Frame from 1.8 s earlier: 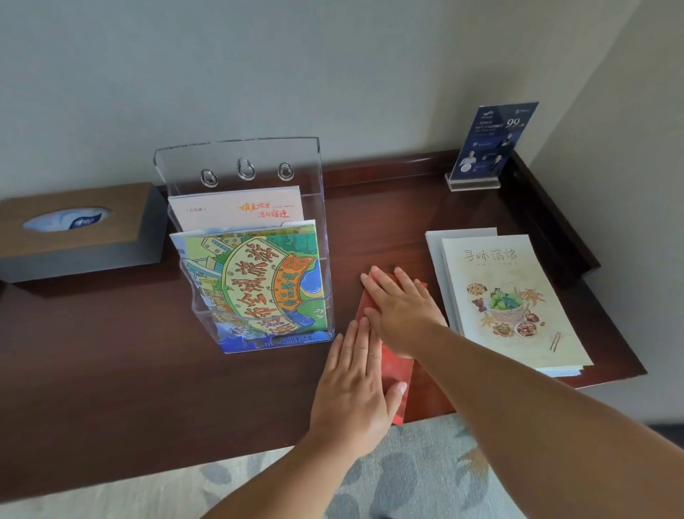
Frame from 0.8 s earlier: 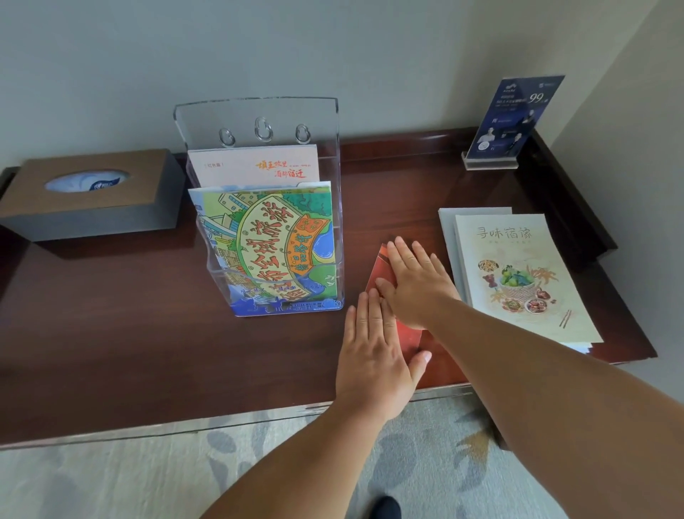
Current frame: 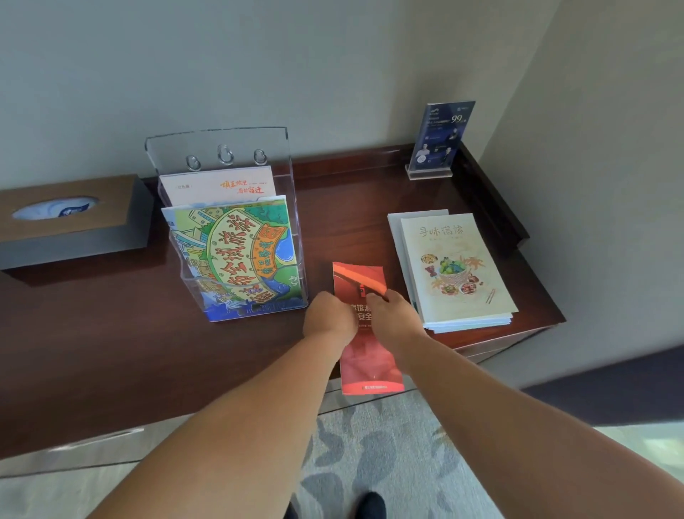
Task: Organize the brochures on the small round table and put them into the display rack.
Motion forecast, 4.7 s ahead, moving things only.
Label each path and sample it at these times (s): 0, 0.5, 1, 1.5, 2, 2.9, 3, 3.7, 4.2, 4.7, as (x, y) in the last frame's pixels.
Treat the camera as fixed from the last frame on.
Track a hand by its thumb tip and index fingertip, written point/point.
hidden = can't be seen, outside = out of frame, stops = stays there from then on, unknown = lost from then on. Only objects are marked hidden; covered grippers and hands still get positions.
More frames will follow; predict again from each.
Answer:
red fire-safety leaflet: (364, 327) (327, 262) (217, 211) (213, 209) (228, 239) (236, 253) stops
left hand: (342, 305)/(336, 310) (300, 250)/(294, 259) (178, 212)/(179, 224) (164, 210)/(169, 224) (184, 238)/(189, 247) (185, 234)/(160, 233) (180, 235)/(154, 231) (377, 265)/(370, 259) (423, 272)/(407, 269) (430, 270)/(417, 275)
right hand: (374, 293)/(373, 298) (358, 245)/(347, 240) (248, 194)/(239, 197) (245, 193)/(235, 193) (262, 224)/(256, 223) (279, 232)/(299, 222) (276, 231)/(296, 222) (414, 263)/(426, 250) (482, 279)/(498, 264) (477, 282)/(482, 279)

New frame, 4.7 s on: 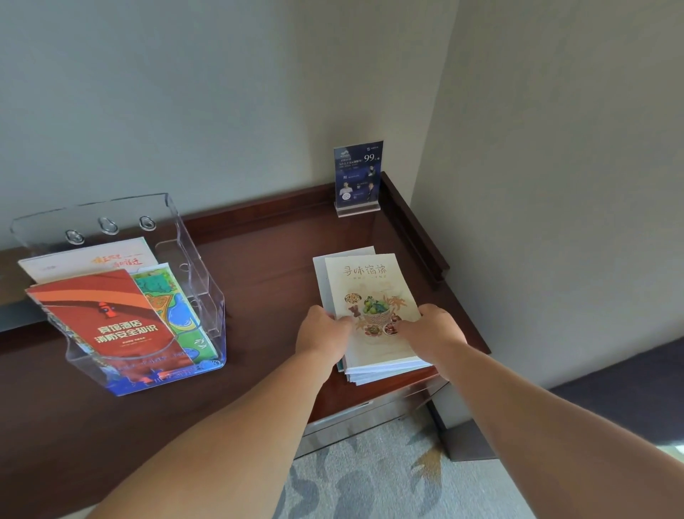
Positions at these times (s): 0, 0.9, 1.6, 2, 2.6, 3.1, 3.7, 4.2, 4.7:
cream food guide booklet: (376, 310) (378, 286) (331, 235) (180, 172) outside (58, 163) (100, 211) (100, 215) (94, 213)
left hand: (348, 315)/(338, 320) (345, 286)/(340, 278) (275, 229)/(286, 227) (94, 171)/(104, 141) outside outside (24, 214)/(36, 215) (19, 209)/(34, 199) (0, 189)/(21, 189)
right hand: (398, 322)/(406, 317) (411, 273)/(407, 274) (366, 214)/(358, 199) (238, 146)/(217, 138) (40, 61)/(28, 75) (97, 129)/(103, 128) (145, 191)/(150, 195) (150, 198)/(152, 195) (149, 184)/(151, 199)

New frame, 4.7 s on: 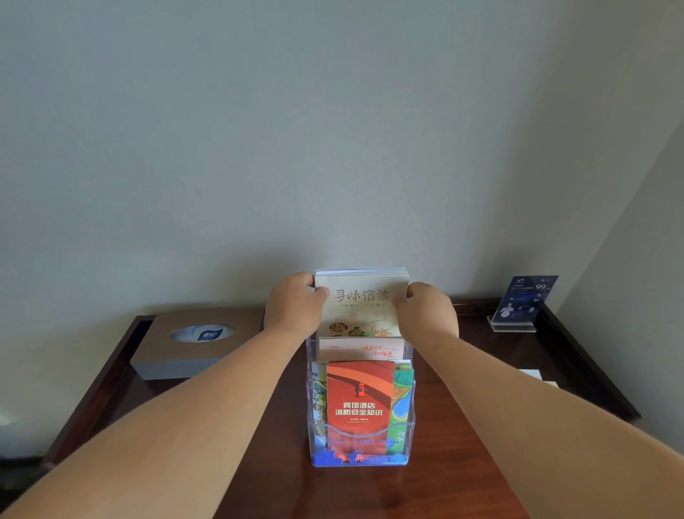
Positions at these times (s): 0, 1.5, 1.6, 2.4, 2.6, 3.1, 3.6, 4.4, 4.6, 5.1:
stack of brochures with wine jar cover: (534, 376) (534, 376) (534, 376) (564, 452) (563, 451) (540, 437) (538, 438) (535, 432) (532, 436) (533, 439)
left hand: (320, 284)/(322, 284) (482, 319)/(485, 309) (502, 341)/(502, 330) (526, 438)/(533, 450) (520, 440)/(528, 448) (509, 425)/(499, 423) (509, 420)/(502, 413) (513, 386)/(496, 363) (531, 384)/(517, 359) (530, 394)/(520, 369)
right hand: (405, 294)/(404, 306) (518, 333)/(507, 321) (555, 352)/(538, 339) (587, 450)/(593, 451) (580, 445)/(581, 449) (566, 434)/(557, 425) (555, 431)/(557, 425) outside/(542, 428) outside/(546, 434) (565, 512)/(549, 448)

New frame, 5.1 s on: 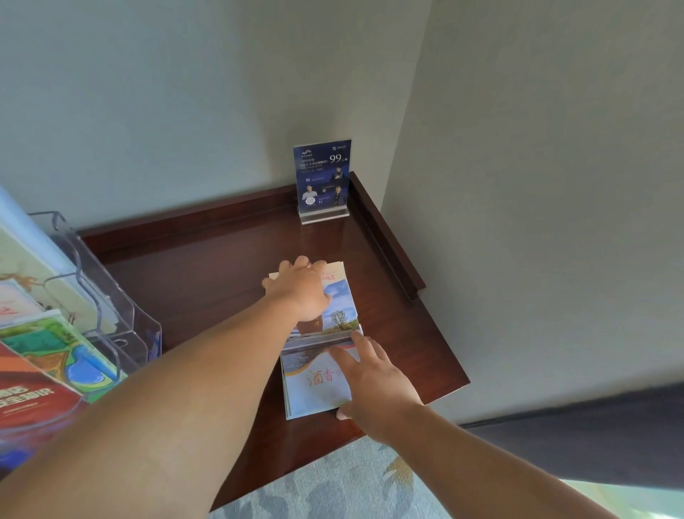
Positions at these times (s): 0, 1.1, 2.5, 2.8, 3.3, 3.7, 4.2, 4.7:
stack of brochures with wine jar cover: (321, 340) (320, 313) outside outside outside outside outside outside
left hand: (327, 290)/(323, 263) (282, 277)/(285, 274) outside outside outside outside outside outside
right hand: (339, 407)/(333, 346) (352, 281)/(361, 271) outside outside outside outside (13, 255)/(23, 243) (27, 260)/(42, 276)

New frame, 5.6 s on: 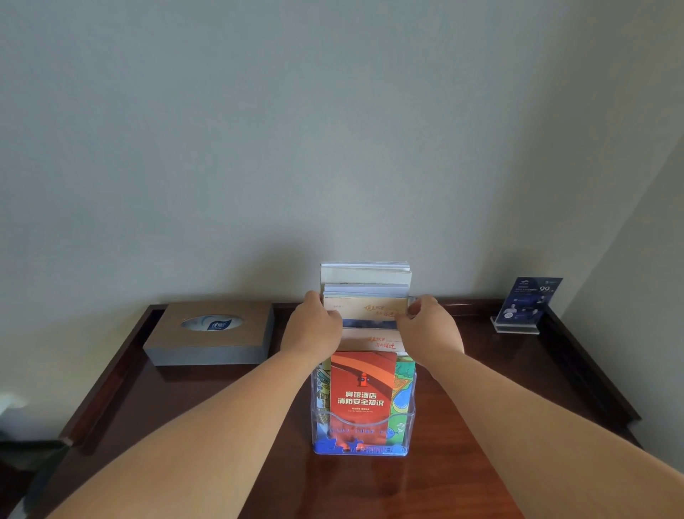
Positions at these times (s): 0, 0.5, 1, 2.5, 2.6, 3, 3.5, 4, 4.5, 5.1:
red fire-safety leaflet: (361, 398) (361, 398) (361, 398) (361, 398) (361, 398) (361, 398) (361, 398) (361, 398) (361, 398) (386, 362)
cream food guide booklet: (366, 274) (366, 274) (366, 274) (366, 274) (366, 274) (366, 274) (366, 274) (366, 274) (366, 274) (388, 253)
stack of brochures with wine jar cover: (366, 307) (364, 308) (369, 307) (367, 308) (367, 307) (368, 309) (366, 310) (366, 310) (366, 310) (390, 285)
clear acrylic display rack: (363, 375) (363, 375) (363, 375) (363, 375) (363, 375) (363, 375) (363, 375) (363, 375) (363, 374) (386, 343)
left hand: (329, 308)/(326, 304) (326, 308)/(321, 311) (325, 307)/(326, 317) (332, 302)/(334, 296) (334, 305)/(336, 299) (314, 315)/(310, 305) (322, 338)/(334, 355) (321, 335)/(330, 355) (307, 352)/(323, 374) (329, 320)/(353, 341)
right hand: (403, 309)/(410, 310) (396, 310)/(399, 306) (405, 311)/(400, 314) (397, 308)/(394, 305) (397, 307)/(392, 307) (408, 304)/(408, 300) (398, 341)/(394, 338) (398, 337)/(392, 337) (416, 350)/(399, 373) (435, 314)/(416, 342)

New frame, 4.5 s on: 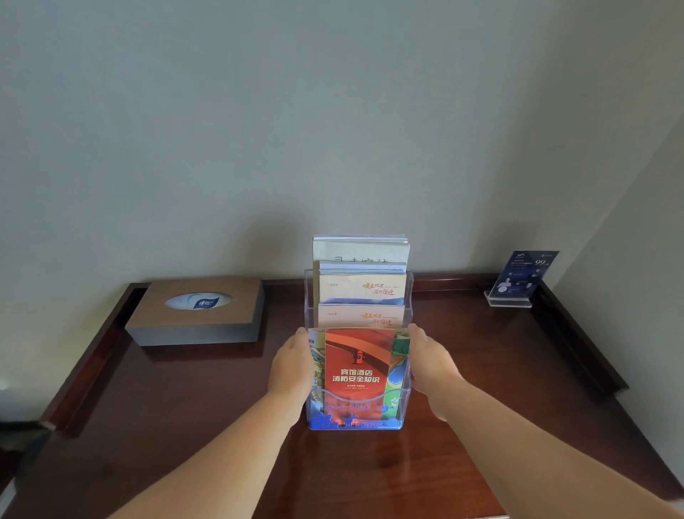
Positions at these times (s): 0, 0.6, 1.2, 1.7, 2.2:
red fire-safety leaflet: (356, 375) (382, 338) (389, 302) stops
cream food guide booklet: (360, 250) (384, 227) (385, 204) stops
stack of brochures with wine jar cover: (362, 286) (385, 259) (386, 234) stops
clear acrylic display rack: (358, 351) (381, 321) (386, 289) (387, 286) (391, 284)
left hand: (299, 330)/(316, 351) (322, 297)/(347, 318) (332, 270)/(353, 289) (335, 267)/(354, 289) (341, 262)/(341, 277)
right hand: (413, 326)/(394, 349) (431, 289)/(412, 317) (428, 260)/(412, 287) (429, 257)/(412, 285) (433, 259)/(432, 270)

